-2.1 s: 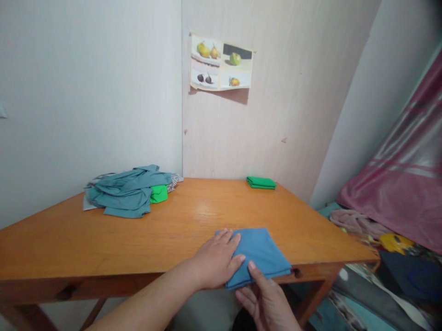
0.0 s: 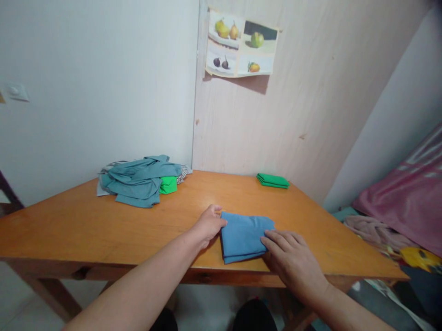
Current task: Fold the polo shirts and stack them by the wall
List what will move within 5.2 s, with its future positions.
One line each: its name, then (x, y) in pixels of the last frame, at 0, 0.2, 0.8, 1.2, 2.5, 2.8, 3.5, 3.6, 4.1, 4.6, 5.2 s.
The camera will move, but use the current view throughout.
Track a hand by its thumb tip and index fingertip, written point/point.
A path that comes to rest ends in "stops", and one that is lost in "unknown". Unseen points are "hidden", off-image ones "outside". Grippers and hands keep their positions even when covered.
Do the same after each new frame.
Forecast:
left hand: (228, 224)/(223, 209) (224, 222)/(223, 208) (251, 233)/(251, 222) (251, 253)/(254, 239) (257, 250)/(254, 225) (251, 246)/(253, 233) (215, 227)/(221, 226) (217, 229)/(221, 227) (223, 224)/(222, 226) (221, 220)/(224, 222) (219, 221)/(225, 222)
right hand: (271, 254)/(260, 243) (276, 257)/(264, 247) (255, 224)/(250, 217) (274, 246)/(270, 226) (247, 219)/(246, 210) (248, 228)/(247, 216) (234, 230)/(233, 215) (235, 233)/(233, 216) (234, 238)/(231, 217) (233, 247)/(226, 225) unknown

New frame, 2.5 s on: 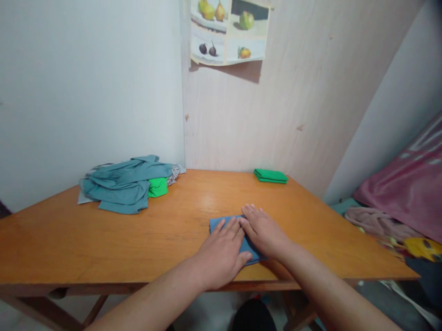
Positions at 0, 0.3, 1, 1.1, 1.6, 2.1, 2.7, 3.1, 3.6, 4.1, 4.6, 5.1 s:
left hand: (252, 256)/(249, 228) (246, 253)/(247, 237) (208, 231)/(214, 229) (210, 233)/(215, 231) (217, 228)/(216, 229) (215, 223)/(218, 225) (213, 224)/(219, 225) (209, 215)/(214, 217) (242, 228)/(241, 218) unknown
right hand: (242, 222)/(241, 211) (243, 231)/(243, 217) (228, 234)/(227, 217) (229, 237)/(228, 217) (228, 243)/(224, 219) (227, 253)/(219, 229) unknown

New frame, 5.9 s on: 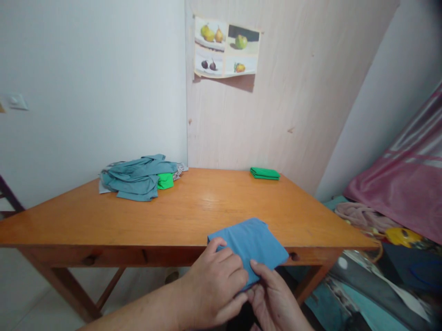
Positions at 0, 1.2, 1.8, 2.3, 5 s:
folded blue polo shirt: (249, 250) (289, 171) (270, 164) (267, 166) hidden
left hand: (246, 297)/(244, 284) (240, 200)/(237, 197) (239, 203)/(236, 197) stops
right hand: (253, 260)/(250, 257) (289, 173)/(291, 168) (269, 166)/(270, 162) (266, 167)/(267, 164) unknown

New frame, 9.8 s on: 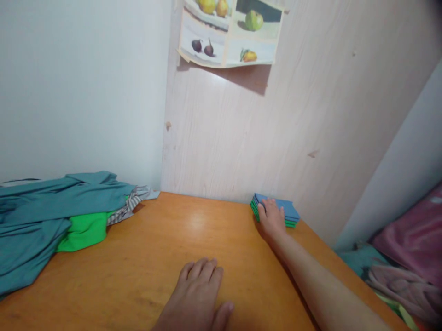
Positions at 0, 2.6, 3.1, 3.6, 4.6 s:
folded blue polo shirt: (276, 208) (267, 220) stops
teal polo shirt: (45, 216) outside outside outside outside
left hand: (225, 305)/(223, 275) (44, 215)/(58, 206) outside (102, 264)/(66, 281) (141, 306)/(148, 288)

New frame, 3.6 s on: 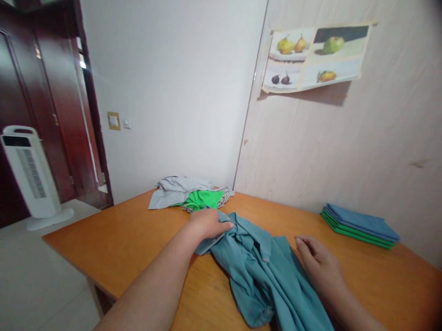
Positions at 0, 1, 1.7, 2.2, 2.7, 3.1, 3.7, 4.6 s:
teal polo shirt: (262, 271) (278, 289) (282, 297) (279, 298) (280, 298) (284, 301) (279, 299) (291, 290)
left hand: (232, 225)/(218, 229) (263, 254)/(267, 245) (264, 255)/(270, 255) (266, 256)/(267, 257) (265, 252)/(266, 256) (266, 256)/(270, 259) (260, 250)/(265, 248) (239, 226)/(240, 229)
right hand: (297, 242)/(293, 242) (273, 251)/(276, 258) (272, 259)/(276, 264) (273, 256)/(276, 262) (273, 258)/(275, 263) (273, 257)/(276, 261) (273, 253)/(270, 253) (314, 263)/(316, 268)

